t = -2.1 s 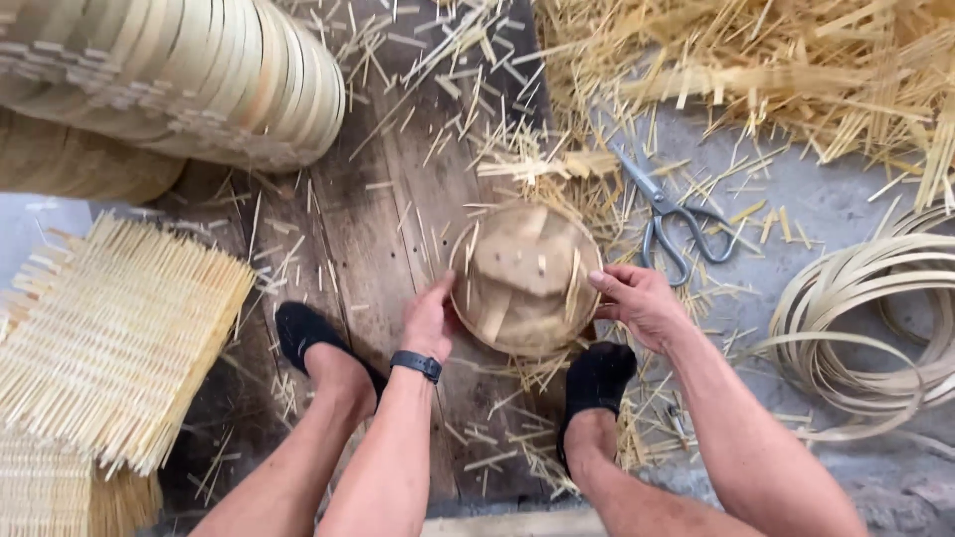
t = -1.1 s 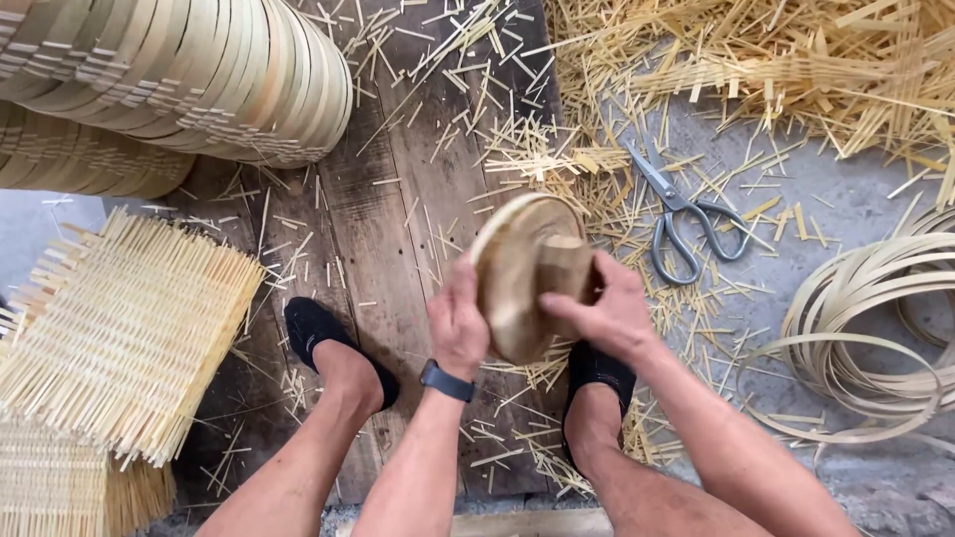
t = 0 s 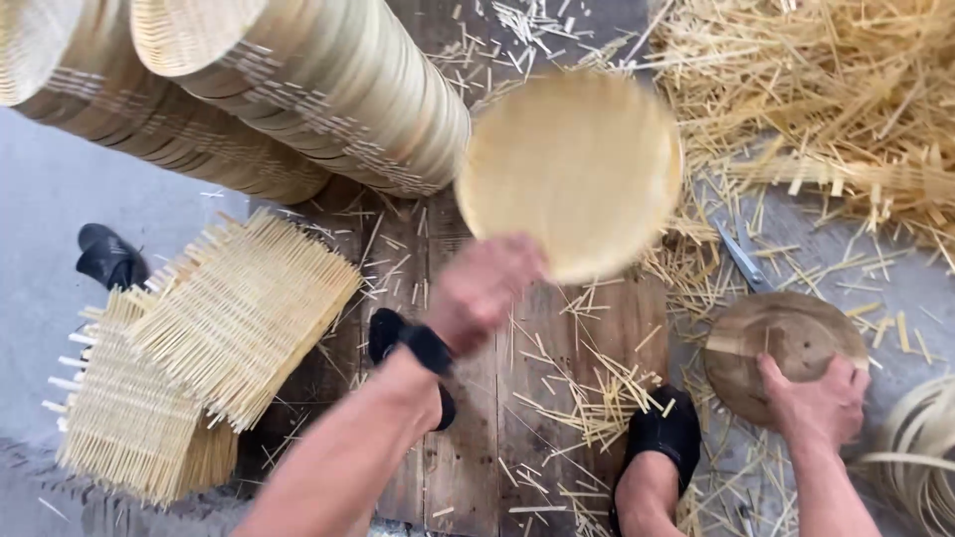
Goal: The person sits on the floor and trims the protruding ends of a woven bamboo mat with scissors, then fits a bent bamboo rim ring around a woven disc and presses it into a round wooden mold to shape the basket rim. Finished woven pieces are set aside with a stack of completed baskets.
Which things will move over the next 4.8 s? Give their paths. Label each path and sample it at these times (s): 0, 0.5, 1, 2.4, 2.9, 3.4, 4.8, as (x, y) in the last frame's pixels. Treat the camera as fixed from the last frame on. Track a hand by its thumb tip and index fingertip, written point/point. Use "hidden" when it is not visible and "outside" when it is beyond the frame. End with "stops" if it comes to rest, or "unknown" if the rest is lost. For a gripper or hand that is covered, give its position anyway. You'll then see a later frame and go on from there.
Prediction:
round wooden mold: (783, 355) (790, 364) (793, 367) hidden hidden (823, 363) (725, 406)
round woven bamboo basket: (569, 175) outside outside outside hidden hidden hidden
tall stack of bamboo baskets: (321, 87) (321, 87) (321, 87) (276, 14) outside (373, 125) (373, 125)
left hand: (509, 274)/(538, 258) (200, 39)/(226, 13) (233, 50)/outside (431, 123)/(369, 128) (413, 113)/(358, 101) (428, 276)/(434, 232) (437, 375)/(460, 373)
right hand: (763, 359)/(833, 363) (769, 368)/(845, 372) (772, 371)/(847, 377) unknown

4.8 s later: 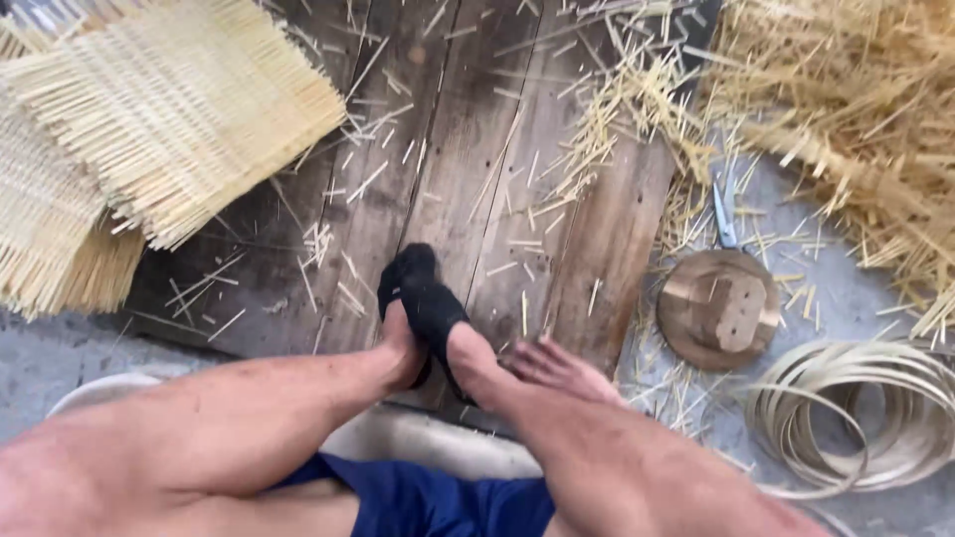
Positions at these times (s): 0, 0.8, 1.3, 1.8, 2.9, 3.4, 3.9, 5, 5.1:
round wooden mold: (718, 309) (718, 309) (718, 309) (718, 309) (594, 200) hidden hidden hidden hidden
woven bamboo mat: (179, 112) (179, 112) (179, 112) (230, 153) outside (584, 240) (575, 239) (596, 233) (609, 234)
right hand: (587, 308)/(545, 276) (579, 215)/(573, 180) (736, 308)/(816, 284) (917, 271)/(918, 281) (619, 239)/(624, 211) (681, 271)/(651, 266) (642, 273)/(644, 260) (772, 340)/(792, 336) (853, 415)/(884, 414)

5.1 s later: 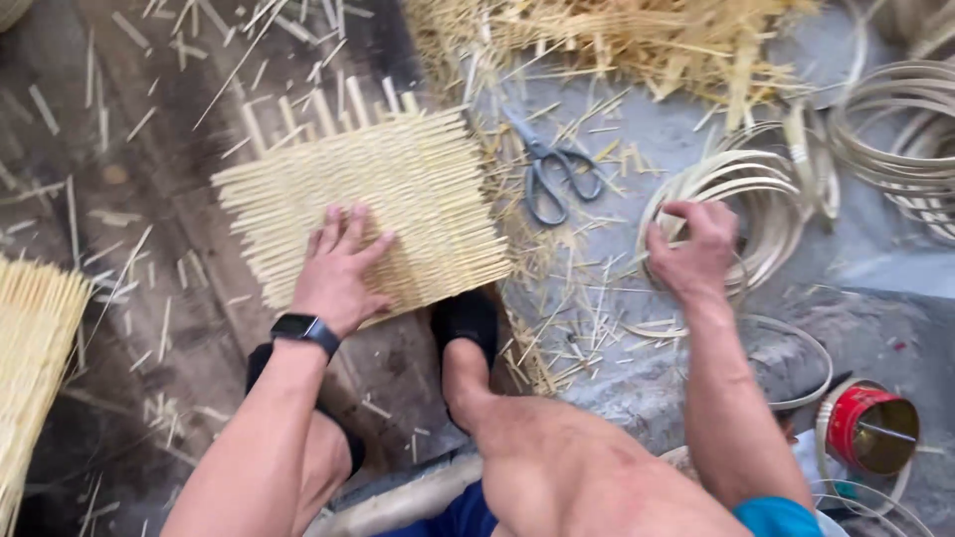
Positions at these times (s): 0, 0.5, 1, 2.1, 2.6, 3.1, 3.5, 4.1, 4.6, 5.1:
woven bamboo mat: (363, 209) (364, 229) (364, 229) (364, 229) (364, 229) (364, 229) (364, 229) (364, 229) (364, 229) (350, 214)
bamboo rim ring: hidden (659, 155) (389, 176) (414, 276) (383, 238) (367, 237) (368, 240) (368, 234) (371, 241) (368, 222)
left hand: (392, 308)/(395, 236) (465, 216)/(441, 179) (246, 197)/(266, 161) (292, 238)/(304, 275) (259, 239)/(289, 276) (272, 250)/(266, 240) (295, 267)/(277, 251) (299, 267)/(285, 254) (297, 257)/(284, 255) (334, 168)/(326, 150)
right hand: (647, 225)/(664, 210) (766, 158)/(766, 154) (486, 113)/(479, 128) (456, 149)/(500, 183) (479, 146)/(486, 194) (437, 203)/(438, 189) (433, 211)/(436, 187) (432, 205)/(439, 190) (433, 206)/(437, 193) (359, 306)/(349, 223)

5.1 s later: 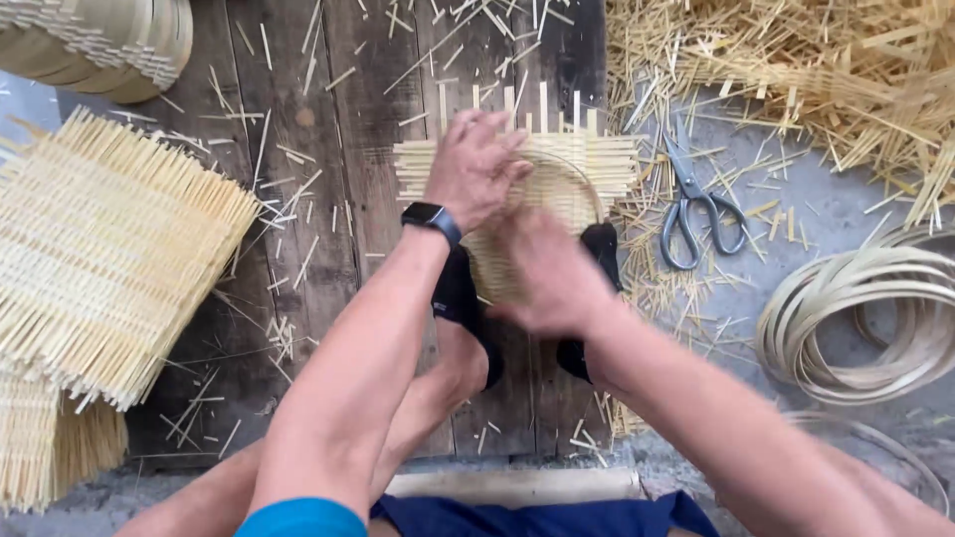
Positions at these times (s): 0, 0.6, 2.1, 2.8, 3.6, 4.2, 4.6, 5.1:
round wooden mold: hidden hidden (538, 234) (523, 246) (543, 267) (542, 259) (544, 261) (532, 261)
woven bamboo mat: (519, 209) (527, 225) (572, 240) (562, 238) (581, 259) (581, 255) (580, 258) (563, 256)
bamboo rim ring: (530, 221) hidden hidden hidden hidden (541, 262) (544, 263) (532, 261)
large metal scissors: (691, 195) (691, 195) (667, 227) (609, 246) (610, 234) (637, 229) (618, 224) (613, 228)
left hand: (517, 162)/(513, 142) (506, 162)/(511, 164) (543, 289)/(558, 220) (545, 273)/(508, 210) (545, 287)/(553, 210) (535, 289)/(557, 216) (529, 293)/(569, 232) (565, 290)/(556, 249)
right hand: (499, 297)/(515, 217) (538, 186)/(539, 155) (666, 279)/(688, 257) (609, 276)/(648, 252) (626, 251)/(665, 238) (669, 244)/(678, 240) (633, 247)/(666, 231) (652, 238)/(662, 232)

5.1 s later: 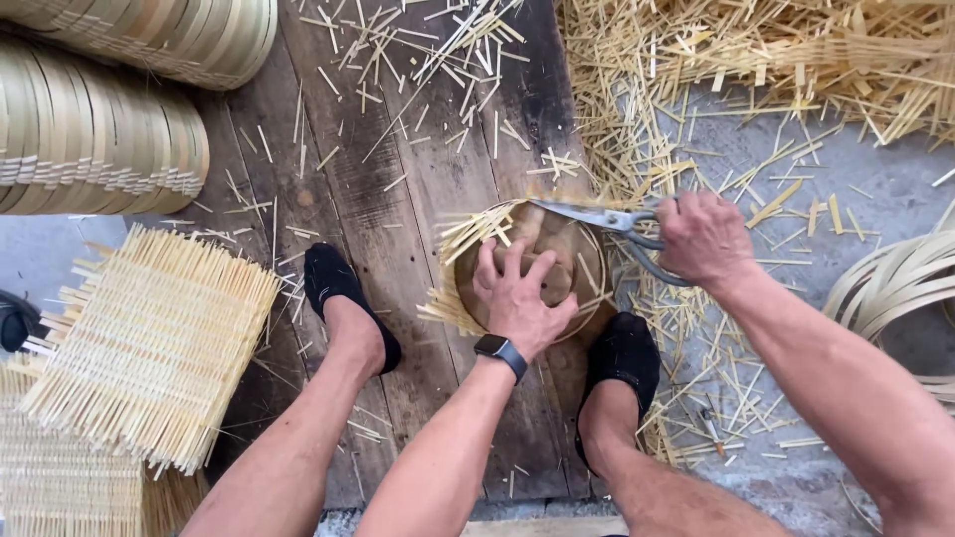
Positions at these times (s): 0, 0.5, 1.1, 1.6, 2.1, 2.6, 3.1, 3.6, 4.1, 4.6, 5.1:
round wooden mold: (531, 273) (529, 266) (541, 269) (538, 271) (529, 273) (526, 274) (528, 279) (529, 280) (540, 280) (556, 277) (553, 291)
woven bamboo mat: (527, 273) (525, 266) (538, 263) (537, 267) (529, 273) (526, 274) (528, 278) (530, 280) (539, 280) (556, 278) (554, 291)
bamboo rim ring: (531, 273) (529, 266) (541, 269) (537, 271) (529, 273) (526, 274) (528, 278) (530, 280) (539, 280) (556, 278) (554, 291)
large metal scissors: (622, 222) (628, 216) (623, 221) (611, 215) (622, 225) (631, 210) (609, 223) (615, 223) (770, 140) stops
left hand: (571, 297)/(553, 258) (566, 299)/(522, 240) (553, 296)/(536, 220) (544, 303)/(540, 227) (532, 314)/(562, 260) (564, 316)/(562, 276) (554, 327)/(563, 288) (533, 342)/(556, 313) (484, 212)/(481, 227) (548, 199)/(533, 200) (489, 294)/(486, 294)
right hand: (669, 226)/(679, 217) (674, 225)/(684, 216) (643, 237)/(680, 207) (643, 228)/(672, 201) (658, 241)/(678, 219) (650, 245)/(695, 201) (666, 228)/(669, 215) (656, 236)/(665, 219) (668, 231)/(693, 217) (603, 223)/(611, 224) (619, 285)/(620, 286)

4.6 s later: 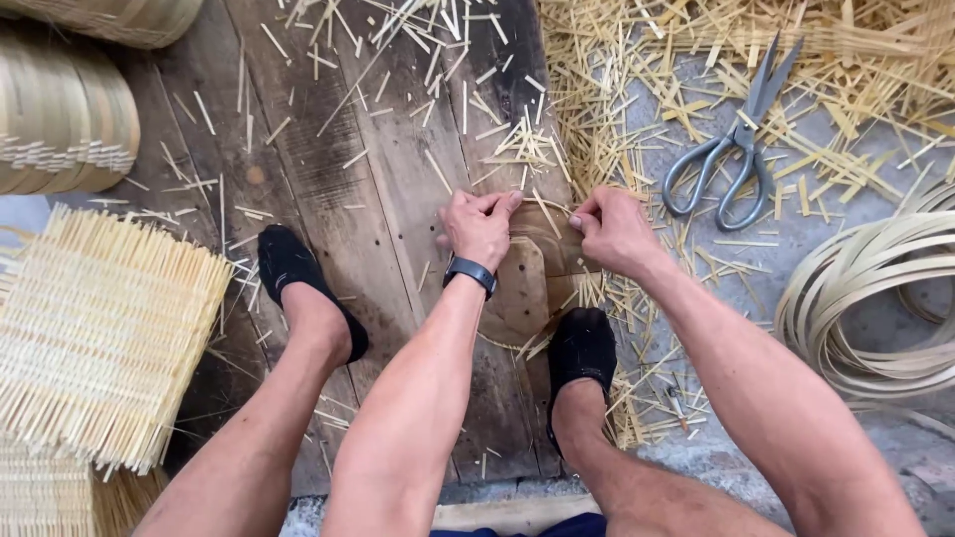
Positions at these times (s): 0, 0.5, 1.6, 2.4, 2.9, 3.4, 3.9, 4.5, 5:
round wooden mold: (530, 276) (527, 290) (542, 263) (681, 253) (658, 257) (639, 273) (522, 250) (577, 259) (591, 270)
woven bamboo mat: (530, 276) (528, 289) (518, 248) (481, 257) (428, 165) (261, 129) (255, 130) (265, 128) outside
bamboo rim ring: (530, 276) (528, 289) (525, 250) (481, 257) (428, 165) (261, 129) (255, 130) (265, 128) outside
left hand: (520, 197)/(506, 198) (462, 295)/(460, 293) (485, 323)/(474, 286) (422, 242)/(411, 238) (427, 256)/(437, 231) (300, 206)/(294, 179) (213, 354)/(176, 335) (318, 191)/(301, 165) (342, 62)/(357, 40)
right hand: (576, 221)/(583, 222) (593, 283)/(594, 283) (544, 285)/(574, 244) (725, 267)/(690, 236) (701, 263)/(666, 248) (674, 273)/(652, 245) (552, 261)/(533, 242) (626, 283)/(615, 272) (639, 290)/(636, 272)

